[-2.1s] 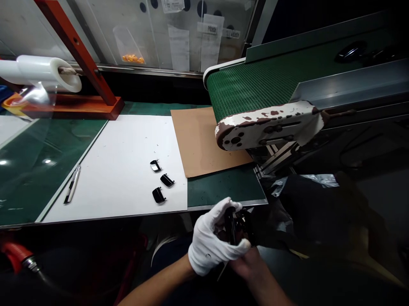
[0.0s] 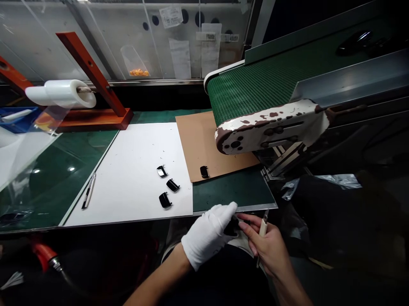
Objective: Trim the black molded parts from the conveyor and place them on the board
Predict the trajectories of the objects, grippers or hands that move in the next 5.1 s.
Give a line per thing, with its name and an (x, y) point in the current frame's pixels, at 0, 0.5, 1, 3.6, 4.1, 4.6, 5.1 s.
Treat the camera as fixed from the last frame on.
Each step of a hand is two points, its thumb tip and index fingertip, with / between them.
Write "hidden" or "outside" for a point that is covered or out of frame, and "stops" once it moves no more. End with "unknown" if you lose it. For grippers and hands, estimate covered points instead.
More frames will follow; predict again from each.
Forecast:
glossy black molded part: (231, 226) (228, 237) (230, 222) hidden (248, 231) (248, 228) (244, 226)
cream-handled trimming knife: (262, 233) (255, 234) (256, 221) hidden (275, 233) (276, 238) (277, 244)
small plastic sprue: (239, 221) (237, 234) (237, 217) hidden (258, 227) hidden hidden
left hand: (235, 233)/(237, 205) (236, 246)/(227, 220) (237, 227)/(237, 212) (233, 230)/(230, 218) (260, 243)/(253, 216) (263, 245)/(255, 212) (256, 243)/(244, 199)
right hand: (239, 223)/(237, 218) (238, 232)/(235, 231) (236, 214)/(233, 215) unknown

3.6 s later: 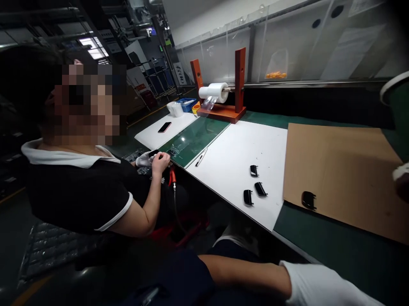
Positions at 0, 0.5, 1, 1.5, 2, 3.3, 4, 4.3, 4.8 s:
left hand: (354, 298)/(349, 278) outside outside outside outside outside outside outside outside/(392, 283)

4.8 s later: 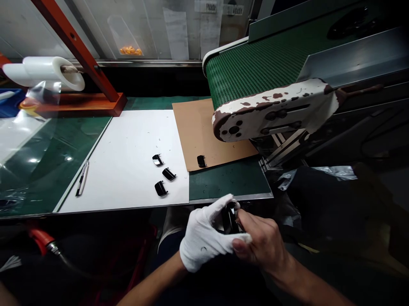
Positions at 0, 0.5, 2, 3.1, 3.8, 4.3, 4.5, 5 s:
glossy black molded part: (231, 218) (228, 218) (232, 227) (228, 221) (225, 215) (224, 216) (223, 215) (212, 215)
cream-handled trimming knife: hidden (258, 227) hidden hidden hidden hidden hidden (238, 223)
left hand: (245, 238)/(232, 196) (240, 251)/(232, 193) (248, 254)/(237, 203) (243, 245)/(230, 196) (240, 235)/(227, 194) (239, 238)/(226, 194) (238, 234)/(226, 194) (231, 235)/(214, 189)
right hand: (234, 242)/(233, 223) (272, 262)/(249, 237) (239, 276)/(235, 220) (232, 266)/(230, 211) (228, 246)/(227, 213) (226, 249)/(227, 209) (226, 244)/(228, 217) (239, 230)/(226, 224)

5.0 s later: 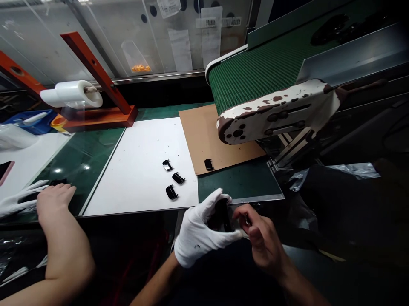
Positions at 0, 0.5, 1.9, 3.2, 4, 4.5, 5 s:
glossy black molded part: (221, 215) (224, 221) (224, 218) (233, 220) (233, 222) (236, 219) (222, 224)
cream-handled trimming knife: (247, 222) (260, 228) (275, 222) (283, 228) (258, 246) (251, 261) (253, 245)
left hand: (240, 234)/(222, 190) (241, 237)/(229, 196) (244, 237)/(231, 195) (248, 240)/(239, 193) (248, 243)/(234, 191) (250, 244)/(234, 186) (238, 242)/(235, 197)
right hand: (248, 228)/(235, 224) (237, 228)/(238, 237) (250, 214)/(244, 211) (255, 221)/(252, 222) (247, 232)/(246, 233) (250, 232)/(245, 232) (234, 233)/(239, 238)

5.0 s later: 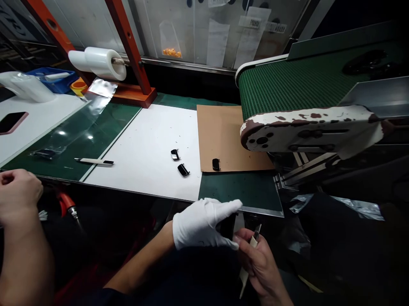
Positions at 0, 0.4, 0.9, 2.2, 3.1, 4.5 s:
glossy black molded part: (216, 164) (216, 164) (216, 164) (217, 166) (235, 200) (248, 211)
glossy black molded part: (228, 225) (200, 207) (176, 191) (159, 173) stops
cream-handled trimming knife: (251, 253) (239, 244) (224, 240) (254, 235) (269, 212) (260, 216)
left hand: (236, 246)/(243, 202) (210, 234)/(209, 185) (182, 209)/(186, 173) (224, 169)/(222, 156) (246, 217)/(239, 172) (262, 235)/(249, 178)
right hand: (234, 236)/(236, 243) (227, 227)/(225, 227) (235, 219)/(219, 219) (247, 229)/(241, 230) (274, 208)/(267, 218) (244, 243)/(252, 209)

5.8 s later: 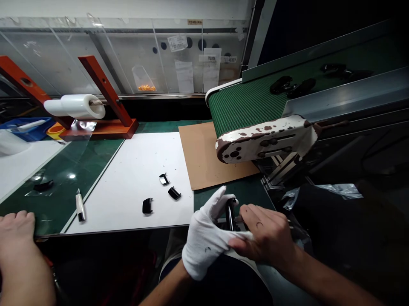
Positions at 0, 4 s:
glossy black molded part: (231, 215) (163, 202)
cream-handled trimming knife: (246, 221) (261, 244)
joined pair of black molded parts: (282, 85) (244, 236)
left hand: (250, 233)/(225, 187) (240, 263)/(240, 207)
right hand: (228, 243)/(238, 222) (250, 232)/(244, 236)

